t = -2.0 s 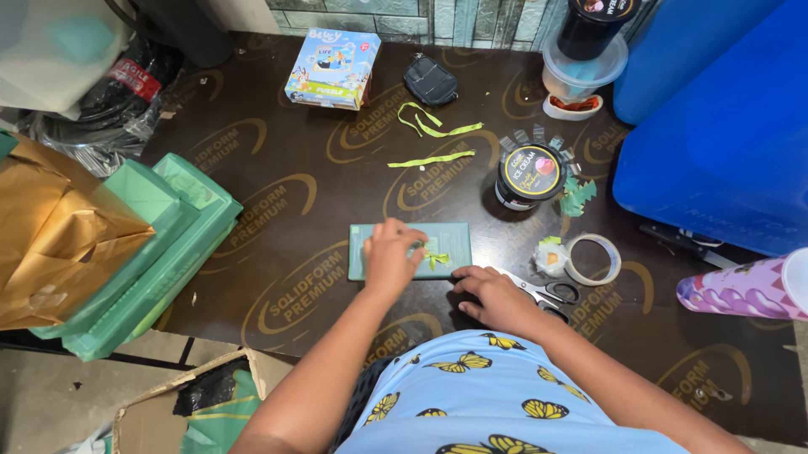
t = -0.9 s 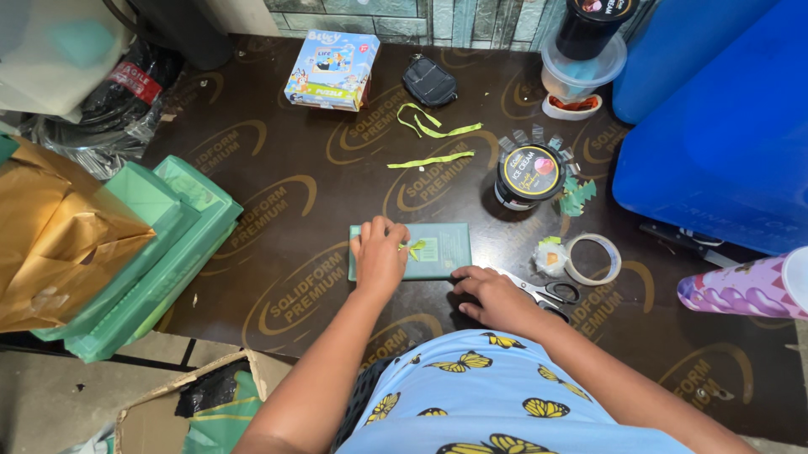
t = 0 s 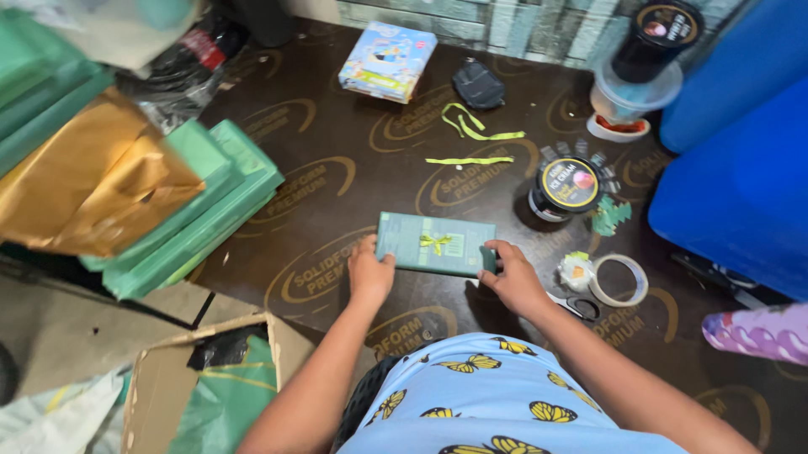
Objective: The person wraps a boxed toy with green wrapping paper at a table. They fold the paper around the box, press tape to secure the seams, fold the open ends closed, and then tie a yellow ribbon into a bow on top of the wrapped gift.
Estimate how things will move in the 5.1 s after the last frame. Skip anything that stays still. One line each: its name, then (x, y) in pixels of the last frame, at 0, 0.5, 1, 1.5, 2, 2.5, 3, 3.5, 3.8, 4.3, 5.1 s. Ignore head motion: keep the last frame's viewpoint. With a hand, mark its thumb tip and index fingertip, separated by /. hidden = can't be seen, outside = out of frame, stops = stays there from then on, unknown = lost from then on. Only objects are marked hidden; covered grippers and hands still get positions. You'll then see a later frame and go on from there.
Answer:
green wrapped gift box: (436, 245) (364, 219) (32, 97) outside outside stops
small yellow ribbon bow: (437, 242) (356, 219) outside outside outside hidden hidden hidden hidden hidden hidden
green wrapping paper sheet with gold trim: (231, 401) (231, 401) (231, 401) (231, 401) (231, 401) (231, 401) (231, 401) outside outside outside (304, 142)
left hand: (390, 252)/(374, 235) (312, 255)/(287, 234) outside outside outside outside outside outside outside outside (303, 296)/(289, 276)
right hand: (480, 273)/(487, 243) (425, 238)/(427, 214) (166, 98)/(141, 49) outside outside (148, 399)/(137, 392) (230, 422)/(238, 404) (251, 409)/(263, 386) (251, 405)/(264, 385) (216, 382)/(209, 369) (414, 129)/(392, 105)

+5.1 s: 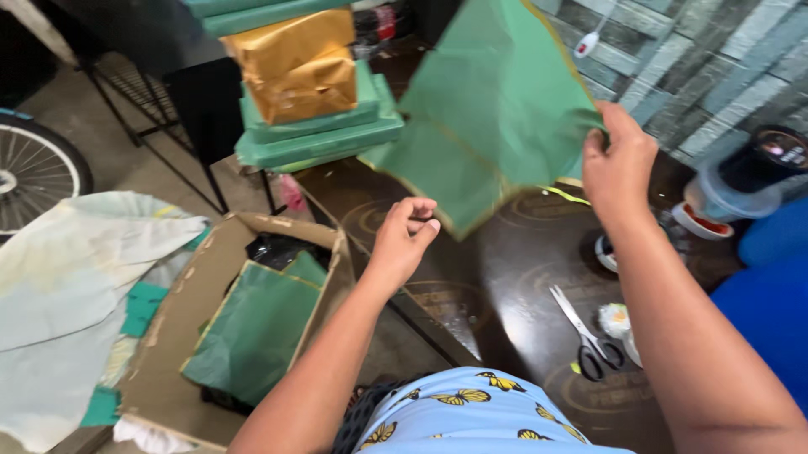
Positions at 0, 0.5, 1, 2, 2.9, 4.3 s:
green wrapping paper sheet with gold trim: (486, 116) (537, 154) (526, 129) (536, 93) (527, 107) (524, 105)
left hand: (435, 224)/(430, 206) (436, 190)/(438, 183) (476, 200)/(477, 171) (451, 202)/(451, 175) (440, 253)/(442, 246) (418, 235)/(427, 225)
right hand: (594, 136)/(589, 111) (522, 260)/(509, 242) (503, 224)/(514, 199) (517, 217)/(526, 190) (519, 272)/(519, 265) (530, 268)/(536, 252)

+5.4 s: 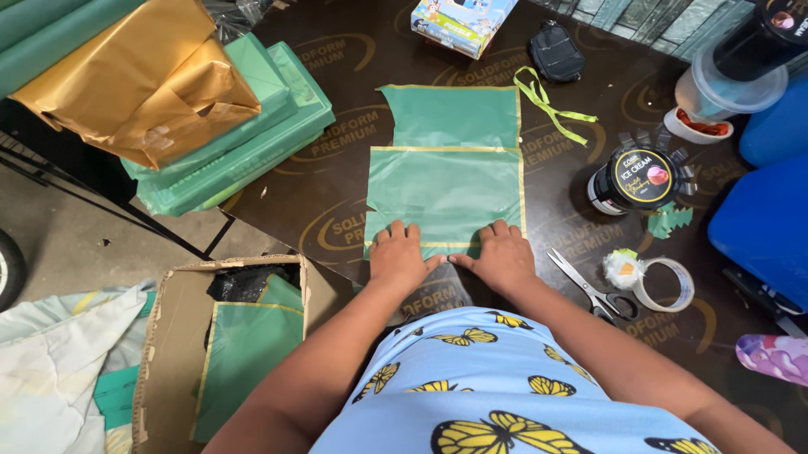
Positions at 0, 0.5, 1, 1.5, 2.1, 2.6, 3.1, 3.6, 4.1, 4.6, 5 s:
left hand: (443, 260)/(413, 234) (407, 257)/(384, 232) (394, 270)/(396, 245) (385, 254)/(386, 245) (383, 242)/(376, 226) (397, 253)/(407, 238) (413, 264)/(449, 245) (404, 261)/(419, 239) (394, 255)/(397, 239) (389, 243)/(390, 235) (386, 247)/(402, 230)
right hand: (452, 260)/(485, 237) (488, 262)/(509, 247) (503, 266)/(498, 246) (513, 251)/(510, 242) (512, 238)/(515, 229) (509, 246)/(496, 240) (470, 247)/(491, 230) (488, 257)/(500, 240) (510, 251)/(505, 240) (513, 238)/(511, 231) (515, 238)/(513, 230)

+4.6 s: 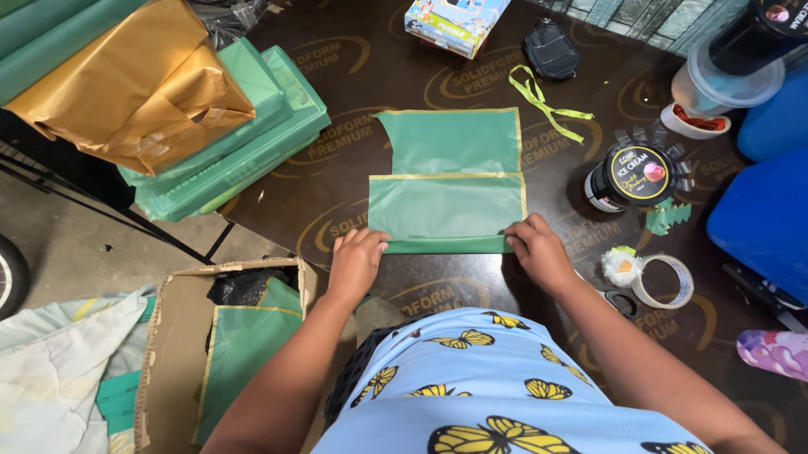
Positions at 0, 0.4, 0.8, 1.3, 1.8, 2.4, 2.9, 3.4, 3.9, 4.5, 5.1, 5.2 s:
green wrapping paper sheet with gold trim: (448, 182) (449, 182) (450, 184) (448, 186) (448, 183) (447, 195) (447, 195) (450, 195) (450, 195) (443, 206) stops
left hand: (386, 247)/(387, 239) (383, 250)/(398, 233) (403, 261)/(424, 246) (412, 263)/(430, 249) (400, 260)/(403, 244) (393, 248)/(396, 237) (407, 261)/(417, 249) (421, 263)/(439, 249) (396, 258)/(400, 246) (384, 264)/(398, 245) (425, 274)/(432, 252) (418, 270)/(422, 249)
right hand: (510, 241)/(508, 234) (511, 241)/(509, 232) (493, 251)/(478, 245) (470, 267)/(459, 250) (501, 257)/(495, 245) (502, 248)/(503, 238) (492, 253)/(482, 242) (481, 269)/(464, 251) (509, 254)/(498, 241) (507, 250)/(494, 245) (471, 269)/(455, 252) (480, 264)/(468, 247)

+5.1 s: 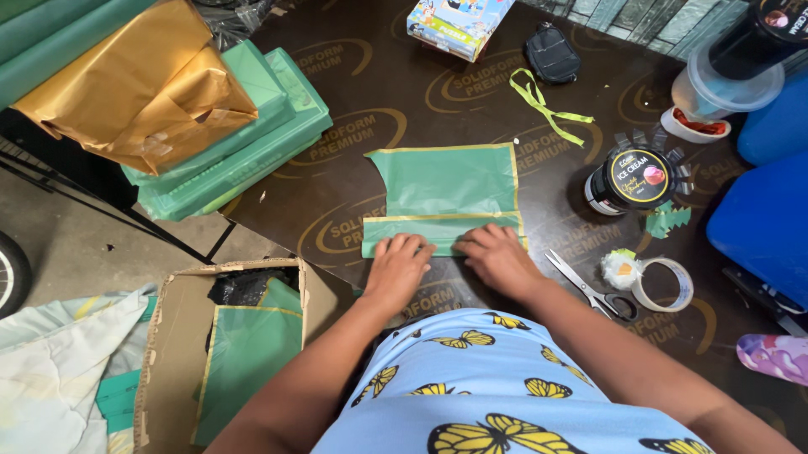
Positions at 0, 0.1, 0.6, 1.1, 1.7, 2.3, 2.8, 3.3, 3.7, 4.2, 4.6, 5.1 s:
green wrapping paper sheet with gold trim: (447, 202) (447, 200) (450, 206) (448, 207) (448, 207) (448, 217) (449, 217) (449, 216) (449, 224) (444, 225) stops
left hand: (426, 270)/(434, 248) (419, 265)/(424, 245) (389, 245)/(397, 233) (393, 257)/(410, 242) (418, 259)/(425, 242) (380, 259)/(404, 239) (422, 262)/(437, 247) (410, 255)/(428, 239) (399, 262)/(423, 247) (431, 266)/(429, 248) (416, 262)/(429, 242) (415, 260)/(422, 243)
right hand: (473, 264)/(456, 248) (482, 260)/(469, 243) (502, 241)/(503, 233) (495, 250)/(479, 241) (483, 258)/(467, 241) (501, 243)/(493, 239) (479, 258)/(461, 245) (493, 256)/(478, 240) (492, 250)/(489, 240) (476, 260)/(470, 246) (493, 257)/(472, 238) (495, 245)/(485, 233)

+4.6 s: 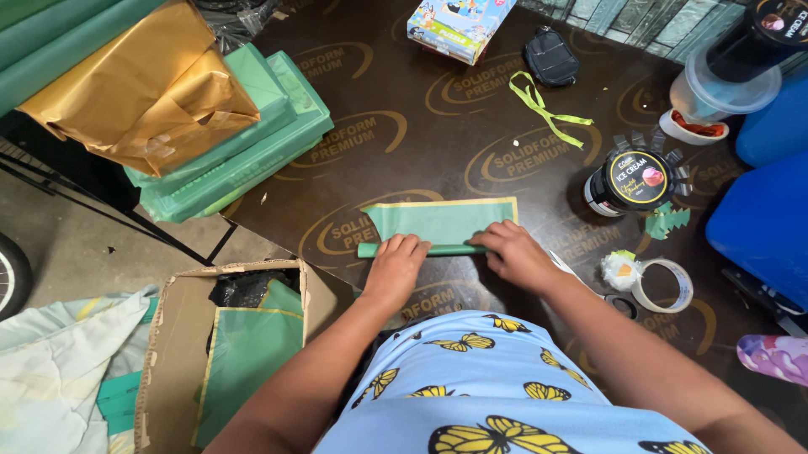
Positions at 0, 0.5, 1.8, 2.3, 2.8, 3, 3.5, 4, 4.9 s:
green wrapping paper sheet with gold trim: (442, 230) (442, 231) (446, 223) (443, 219) (454, 189) (456, 178) (458, 199) (450, 191) (445, 192)
left hand: (415, 265)/(428, 244) (414, 263)/(421, 245) (406, 233)/(423, 221) (412, 229)/(423, 214) (427, 196)/(413, 165) (456, 193)/(434, 167) (436, 199)/(429, 172) (392, 188)/(379, 164) (402, 212)/(394, 182)
right hand: (492, 259)/(470, 241) (494, 247)/(484, 236) (500, 236)/(481, 220) (471, 236)/(466, 214) (474, 216)/(474, 202) (467, 216)/(469, 190) (490, 192)/(488, 176) (507, 187)/(499, 171) (503, 206)/(505, 174)

